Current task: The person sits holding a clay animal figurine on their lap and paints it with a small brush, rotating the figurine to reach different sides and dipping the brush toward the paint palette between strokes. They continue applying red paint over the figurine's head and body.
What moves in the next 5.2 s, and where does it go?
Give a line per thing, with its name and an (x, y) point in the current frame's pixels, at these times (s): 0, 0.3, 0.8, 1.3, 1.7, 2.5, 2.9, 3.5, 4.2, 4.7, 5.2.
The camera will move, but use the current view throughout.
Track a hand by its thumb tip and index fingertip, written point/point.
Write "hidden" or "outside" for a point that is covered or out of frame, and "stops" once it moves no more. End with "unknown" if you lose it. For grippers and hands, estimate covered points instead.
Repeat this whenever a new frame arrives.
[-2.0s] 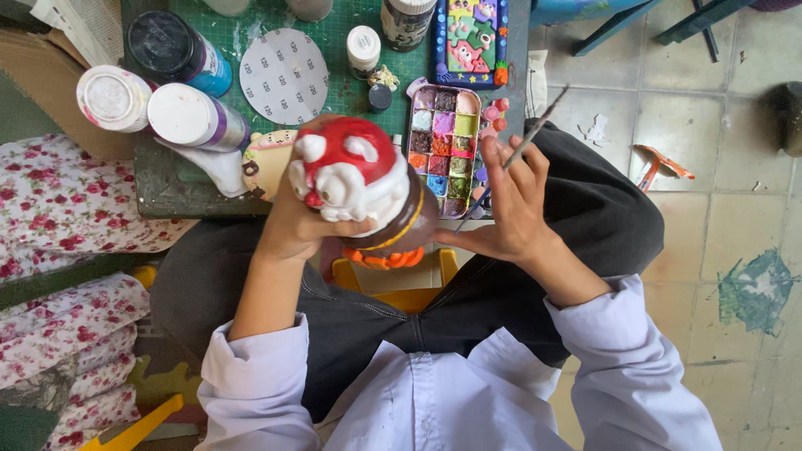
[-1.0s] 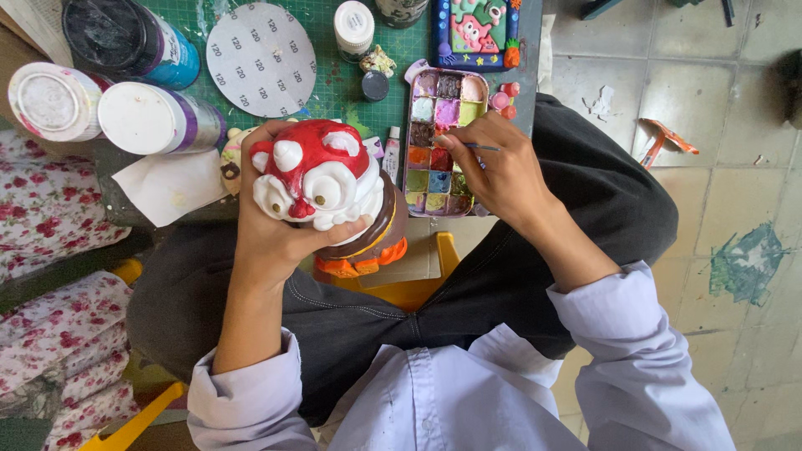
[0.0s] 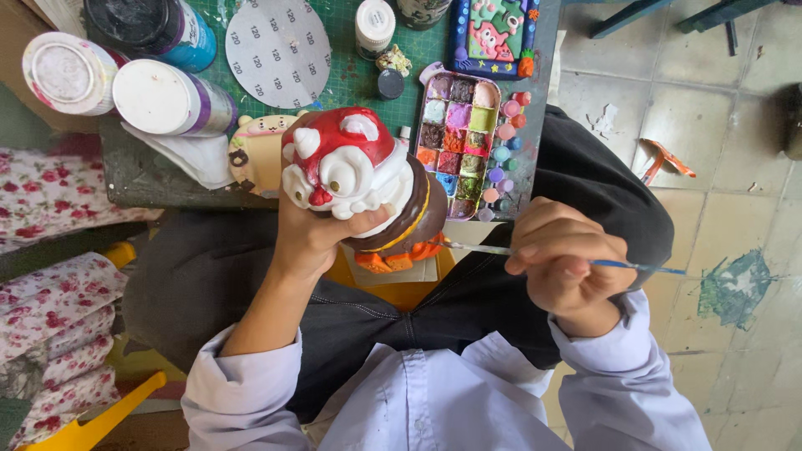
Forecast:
red, white and brown clay animal figurine: (361, 187) (360, 183) (360, 181) (357, 183) (341, 178) (335, 175) (344, 180) (343, 181) (355, 183) stops
thin blue paintbrush: (564, 258) (534, 262) (509, 303) (541, 273) (563, 169) (566, 169) (512, 280) (532, 259) (535, 279) (500, 316) (540, 271)
left hand: (382, 217)/(340, 121) (385, 215)/(323, 124) (390, 214)/(317, 122) (390, 219)/(311, 129) (386, 214)/(295, 131) (384, 209)/(281, 127) (391, 219)/(292, 133) (390, 223)/(292, 133) (391, 210)/(307, 124) (397, 211)/(315, 124) (399, 212)/(316, 122)
right hand: (580, 270)/(534, 245) (533, 275)/(505, 247) (488, 313)/(473, 276) (511, 278)/(495, 247) (546, 153)/(528, 160) (570, 152)/(544, 154) (486, 298)/(478, 259) (500, 273)/(492, 239) (499, 291)/(492, 251) (473, 330)/(471, 282) (497, 290)/(492, 251)

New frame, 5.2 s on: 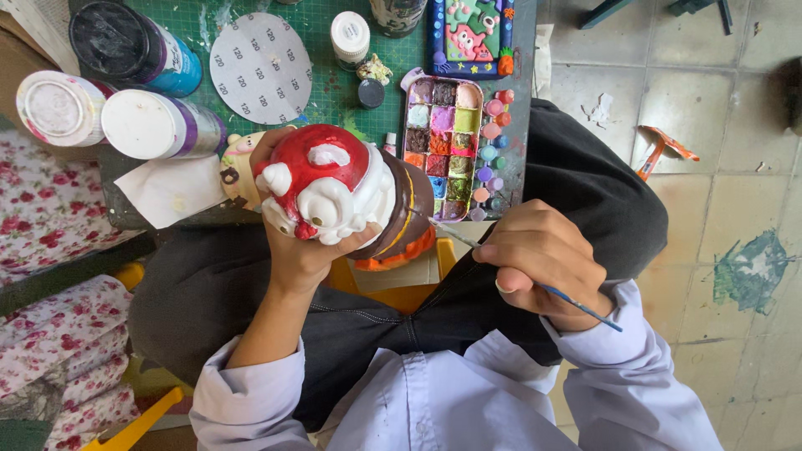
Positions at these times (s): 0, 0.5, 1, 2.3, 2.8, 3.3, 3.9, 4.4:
red, white and brown clay animal figurine: (343, 195) (346, 197) (354, 222) (356, 225) (352, 227) (351, 229) (351, 229) (349, 220)
thin blue paintbrush: (524, 273) (518, 292) (568, 264) (539, 314) (528, 317) (535, 304) (528, 290) (497, 303)
left hand: (386, 221)/(298, 139) (385, 230)/(297, 143) (369, 277)/(312, 158) (365, 279)/(322, 159) (367, 287)/(322, 166) (372, 280)/(325, 166) (380, 271)/(326, 167) (395, 265)/(328, 156)
right hand: (481, 294)/(477, 255) (500, 301)/(488, 263) (547, 273)/(522, 243) (500, 328)/(495, 284) (501, 332)/(494, 289) (494, 323)/(488, 280) (481, 314)/(483, 271) (453, 314)/(466, 276)

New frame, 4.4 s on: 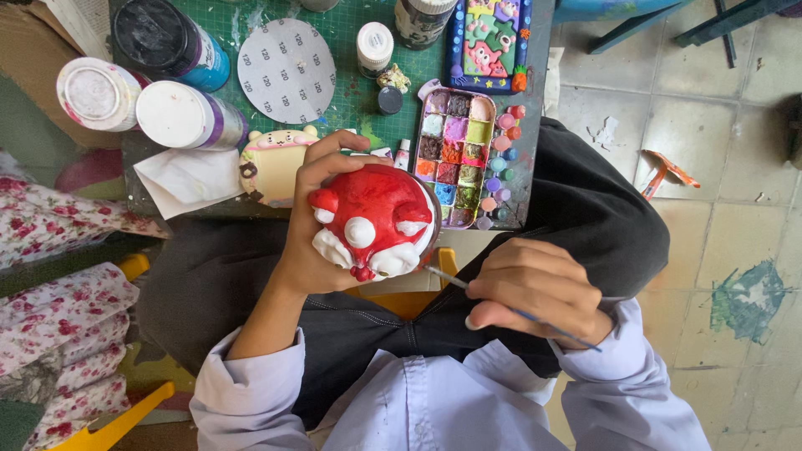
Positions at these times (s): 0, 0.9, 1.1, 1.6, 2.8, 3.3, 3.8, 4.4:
red, white and brown clay animal figurine: (375, 222) (373, 215) (373, 214) (372, 216) (375, 226) (380, 230) (350, 184) (344, 175)
thin blue paintbrush: (513, 308) (518, 300) (511, 306) (527, 283) (528, 286) (526, 282) (523, 263) (458, 295)
left hand: (413, 268)/(361, 161) (414, 259)/(355, 153) (412, 259)/(354, 158) (407, 262)/(350, 155) (404, 272)/(356, 164) (406, 274)/(369, 171) (374, 210)/(315, 130) (369, 196)/(315, 121)
right hand: (470, 316)/(483, 281) (466, 304)/(484, 275) (469, 304)/(489, 276) (478, 286)/(492, 261) (479, 288)/(497, 264) (473, 283)/(494, 258) (494, 257)/(497, 239) (433, 299)/(440, 271)

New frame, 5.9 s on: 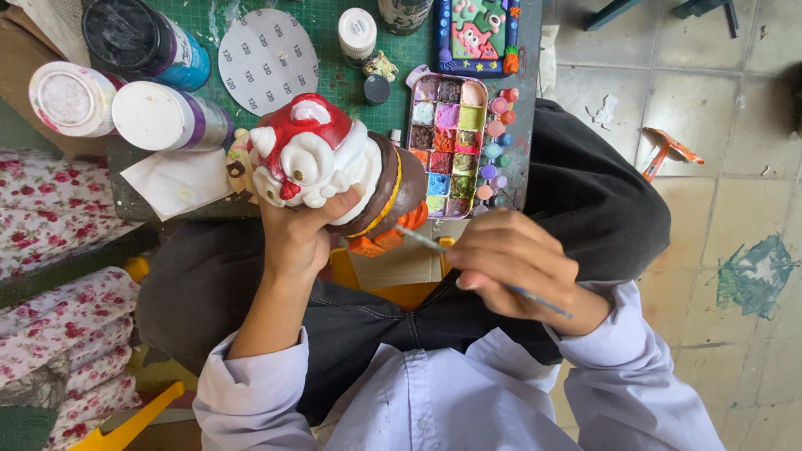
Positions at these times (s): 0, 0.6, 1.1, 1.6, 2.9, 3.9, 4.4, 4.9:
red, white and brown clay animal figurine: (336, 172) (337, 172) (336, 174) (336, 176) (339, 216) (352, 238) stops
thin blue paintbrush: (484, 271) (481, 271) (490, 263) (501, 244) (458, 138) (552, 254) (542, 293) (542, 293)
left hand: (356, 197)/(300, 120) (355, 195)/(305, 121) (355, 197)/(299, 120) (350, 202)/(297, 127) (320, 219)/(316, 139) (303, 235)/(343, 156) (294, 202)/(339, 158) (300, 241)/(338, 156)
right hand: (455, 269)/(460, 248) (454, 273)/(457, 250) (456, 264)/(462, 239) (472, 243)/(475, 224) (439, 137)/(451, 133) (554, 270)/(530, 243) (543, 310)/(515, 278) (530, 306)/(508, 278)

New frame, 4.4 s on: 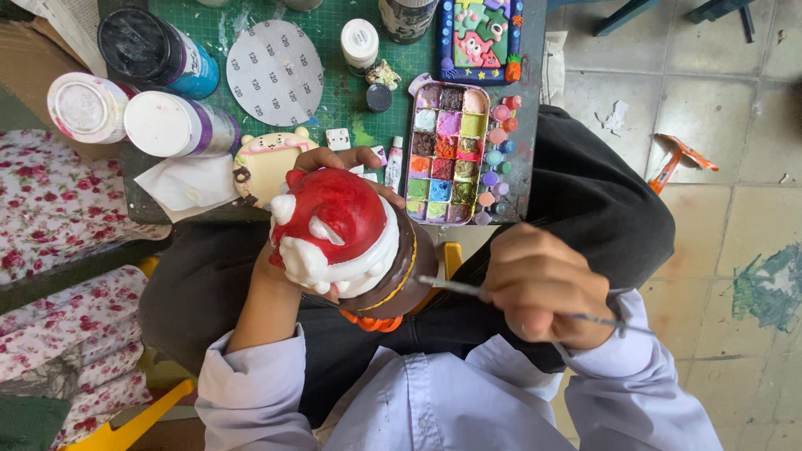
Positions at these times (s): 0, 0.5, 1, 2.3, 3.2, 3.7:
thin blue paintbrush: (536, 306) (536, 305) (533, 296) (465, 138) (523, 286) (516, 288)
left hand: (295, 210)/(341, 167) (300, 249)/(339, 166) (296, 208)/(344, 173) (338, 298)/(347, 171) (359, 294)/(349, 181) (357, 296)/(350, 183)
right hand: (536, 323)/(510, 290) (523, 319)/(503, 289) (515, 308)/(500, 281) (445, 140)/(459, 138) (508, 307)/(497, 276) (490, 308)/(485, 275)

